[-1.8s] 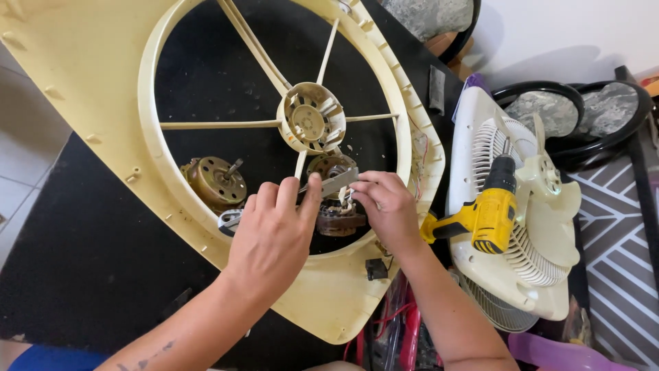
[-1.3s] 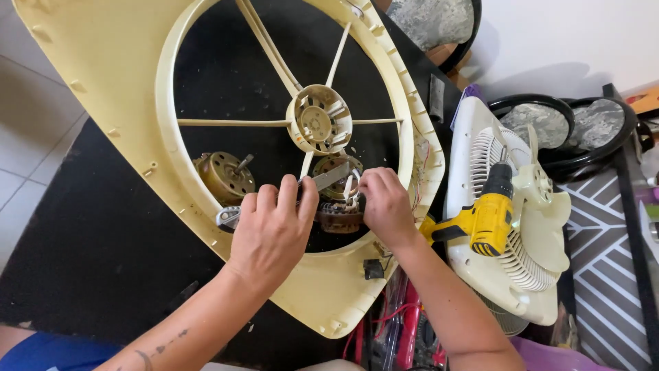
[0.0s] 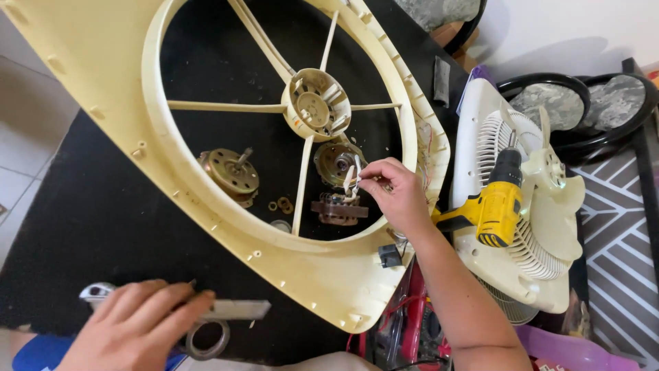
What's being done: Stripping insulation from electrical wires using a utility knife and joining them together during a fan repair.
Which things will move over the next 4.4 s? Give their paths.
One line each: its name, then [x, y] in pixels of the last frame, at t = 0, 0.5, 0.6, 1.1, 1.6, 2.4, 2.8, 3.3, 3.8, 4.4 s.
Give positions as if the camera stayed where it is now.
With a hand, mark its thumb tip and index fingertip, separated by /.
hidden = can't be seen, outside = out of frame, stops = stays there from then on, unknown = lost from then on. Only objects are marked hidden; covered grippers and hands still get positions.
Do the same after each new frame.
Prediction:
silver utility knife: [175, 304] [170, 285] [147, 290] stops
motor stator with white wires: [343, 201] [342, 199] [341, 200] [356, 205] [358, 204] [357, 205] [354, 207] stops
left hand: [190, 332]/[207, 297] [207, 313]/[207, 282] [271, 320]/[242, 323] [360, 186]/[349, 189] [357, 191]/[360, 192] [354, 191]/[357, 185] [353, 187]/[358, 187] [347, 187]/[354, 189] [351, 194]/[355, 191] [352, 188]/[354, 189]
right hand: [360, 183]/[359, 177] [359, 175]/[362, 180] [358, 175]/[361, 180] [362, 174]/[364, 179] [367, 170]/[369, 175] [371, 180]/[365, 185] [366, 191]/[360, 189] [360, 191]/[357, 188] [360, 181]/[359, 186] [360, 190]/[356, 187]

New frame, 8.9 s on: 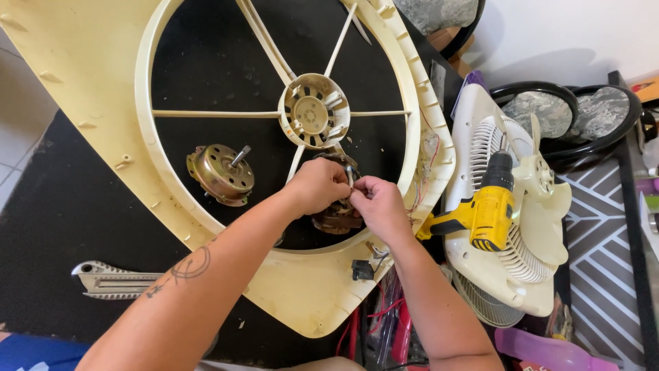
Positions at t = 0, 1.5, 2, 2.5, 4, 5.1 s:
silver utility knife: [132, 282] [132, 282] [132, 282] [132, 282] [294, 178] [299, 169]
left hand: [345, 187]/[345, 191] [356, 191]/[344, 200] [347, 188]/[343, 196] [250, 217]/[238, 224] [289, 187]/[299, 180] [300, 174]/[298, 177]

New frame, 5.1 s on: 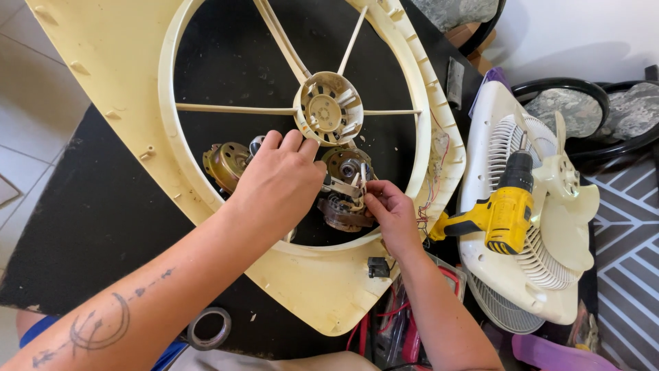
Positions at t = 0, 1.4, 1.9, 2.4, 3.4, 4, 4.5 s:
left hand: [309, 176]/[307, 179] [309, 171]/[314, 173] [310, 172]/[314, 173] [317, 182]/[309, 191] [317, 184]/[327, 170] [327, 171]/[324, 180] [324, 177]/[315, 185]

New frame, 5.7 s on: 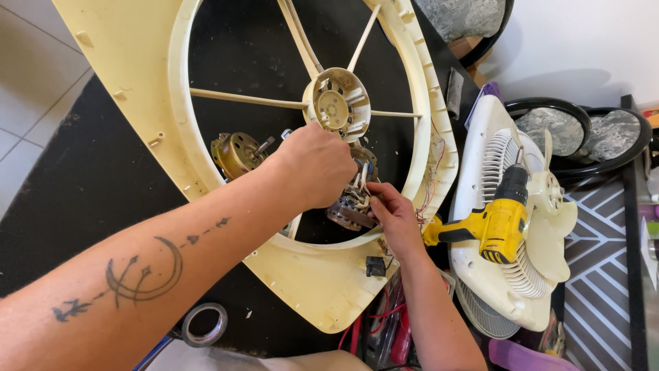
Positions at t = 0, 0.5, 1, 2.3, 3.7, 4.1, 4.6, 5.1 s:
silver utility knife: [322, 166] [313, 169] [325, 159] [320, 152] [318, 159] [322, 158] [319, 157] [321, 151]
left hand: [336, 167]/[327, 176] [334, 174]/[319, 180] [336, 162]/[334, 167] [331, 174]/[327, 164] [336, 178]/[313, 175] [334, 159]/[322, 168] [335, 173]/[332, 165] [327, 159]/[333, 160]

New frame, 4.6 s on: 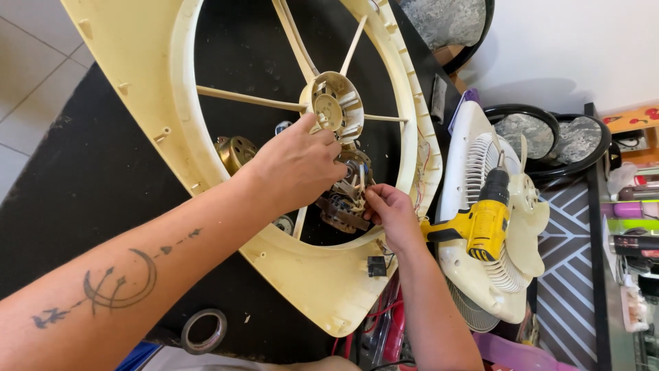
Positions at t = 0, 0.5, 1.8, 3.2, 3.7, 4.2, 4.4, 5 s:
motor stator with white wires: [347, 207] [345, 207] [340, 208] stops
left hand: [333, 178]/[331, 171] [326, 164]/[332, 166] [320, 179]/[328, 168] [323, 177]/[325, 168] [323, 176]/[312, 172] [326, 178]/[341, 167] [325, 182]/[347, 169] [332, 177]/[340, 167]
right hand: [368, 194]/[363, 194] [369, 195]/[364, 194] [353, 197]/[350, 194] stops

